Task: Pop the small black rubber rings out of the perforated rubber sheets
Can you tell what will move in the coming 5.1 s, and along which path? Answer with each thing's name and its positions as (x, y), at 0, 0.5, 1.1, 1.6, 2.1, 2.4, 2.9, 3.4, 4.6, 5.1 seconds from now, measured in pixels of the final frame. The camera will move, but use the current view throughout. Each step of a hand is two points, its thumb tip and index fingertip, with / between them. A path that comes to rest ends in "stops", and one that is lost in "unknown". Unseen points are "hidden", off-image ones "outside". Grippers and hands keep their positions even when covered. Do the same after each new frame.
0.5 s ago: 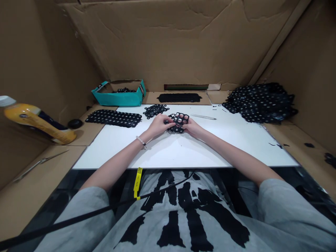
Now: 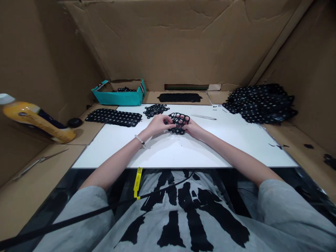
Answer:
left hand: (175, 125)/(172, 124) (175, 124)/(173, 125) (150, 111)/(150, 111) (175, 125)/(174, 124) (177, 124)/(177, 125) (174, 123)/(176, 125) (146, 107)/(148, 108) (175, 122)/(175, 120) (149, 107)/(151, 108) (175, 125)/(173, 122)
right hand: (184, 130)/(177, 117) (180, 130)/(176, 118) (182, 127)/(178, 121) (177, 127)/(180, 124) (176, 126)/(182, 122) (177, 126)/(181, 122) (183, 124)/(186, 120) (183, 126)/(186, 121) (183, 126)/(183, 119) (181, 127)/(180, 117)

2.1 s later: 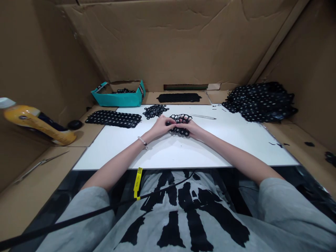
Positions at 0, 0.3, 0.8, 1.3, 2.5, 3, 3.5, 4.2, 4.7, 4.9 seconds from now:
left hand: (176, 125)/(176, 125) (173, 123)/(176, 126) (145, 108)/(147, 108) (174, 123)/(174, 121) (148, 108)/(150, 109) (174, 125)/(172, 122) (163, 113)/(164, 114) (174, 124)/(173, 123) stops
right hand: (175, 126)/(181, 123) (176, 127)/(181, 123) (183, 124)/(185, 120) (183, 126)/(185, 121) (183, 126)/(182, 119) (181, 127)/(180, 118) (180, 128)/(179, 118) (183, 127)/(179, 118) (180, 123)/(177, 118) (176, 122)/(176, 123)

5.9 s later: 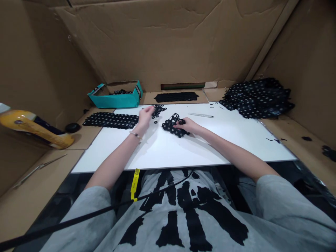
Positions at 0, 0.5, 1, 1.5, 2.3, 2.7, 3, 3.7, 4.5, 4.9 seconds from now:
left hand: (154, 107)/(154, 108) (148, 110)/(148, 109) (173, 122)/(173, 121) (174, 124)/(170, 120) (146, 108)/(147, 109) (164, 117)/(164, 115) (174, 123)/(172, 124) (145, 110)/(146, 108) (171, 121)/(172, 125) (172, 123)/(174, 126)
right hand: (172, 127)/(177, 126) (176, 126)/(177, 126) (173, 122)/(177, 124) (173, 122)/(175, 123) (173, 124)/(176, 124) (174, 122)/(174, 122) (173, 123)/(172, 123) (173, 125)/(175, 126) (174, 121)/(174, 119) (179, 116)/(178, 117)

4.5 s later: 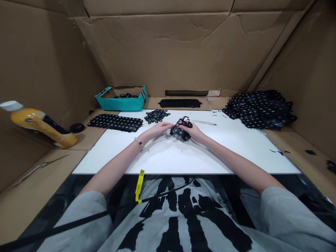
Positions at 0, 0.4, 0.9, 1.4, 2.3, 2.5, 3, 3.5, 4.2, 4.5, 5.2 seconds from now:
left hand: (175, 126)/(176, 130) (176, 128)/(177, 131) (176, 128)/(175, 129) (149, 114)/(149, 112) (178, 128)/(178, 126) (177, 128)/(176, 127) (175, 129)/(175, 127) (148, 113)/(149, 113) (174, 128)/(172, 130) (174, 128)/(172, 131) (151, 113)/(150, 115)
right hand: (178, 127)/(178, 125) (183, 122)/(182, 123) (176, 130)/(179, 128) (178, 128)/(180, 128) (180, 129)/(181, 125) (180, 129)/(181, 125) (180, 130)/(181, 125) (183, 131)/(183, 125) (181, 130)/(183, 122) (181, 130)/(183, 124) (183, 131)/(183, 124)

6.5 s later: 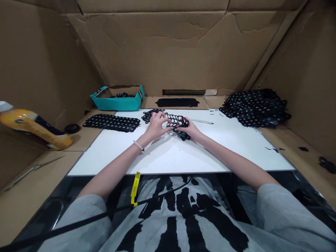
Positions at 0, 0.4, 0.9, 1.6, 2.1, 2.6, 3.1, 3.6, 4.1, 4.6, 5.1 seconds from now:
left hand: (172, 127)/(171, 124) (172, 126)/(171, 126) (147, 112)/(146, 108) (160, 116)/(161, 119) (153, 113)/(154, 111) (175, 130)/(173, 127) (146, 111)/(147, 111) (172, 127)/(172, 123) (173, 127)/(174, 126) (167, 121)/(166, 123) (148, 112)/(149, 113)

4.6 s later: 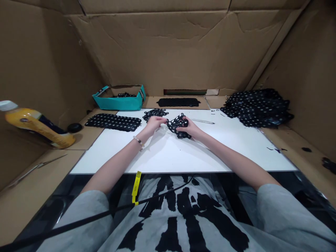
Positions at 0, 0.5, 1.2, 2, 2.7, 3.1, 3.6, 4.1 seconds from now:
left hand: (168, 120)/(167, 122) (149, 112)/(150, 113) (177, 128)/(175, 128) (149, 114)/(152, 113) (147, 115)/(151, 112) (166, 120)/(167, 117) (174, 125)/(172, 125) (146, 109)/(147, 109)
right hand: (176, 130)/(181, 121) (177, 132)/(181, 122) (176, 129)/(181, 122) (176, 131)/(179, 123) (176, 131)/(179, 123) (176, 129)/(179, 123) (176, 129)/(178, 124) (174, 131)/(181, 130)

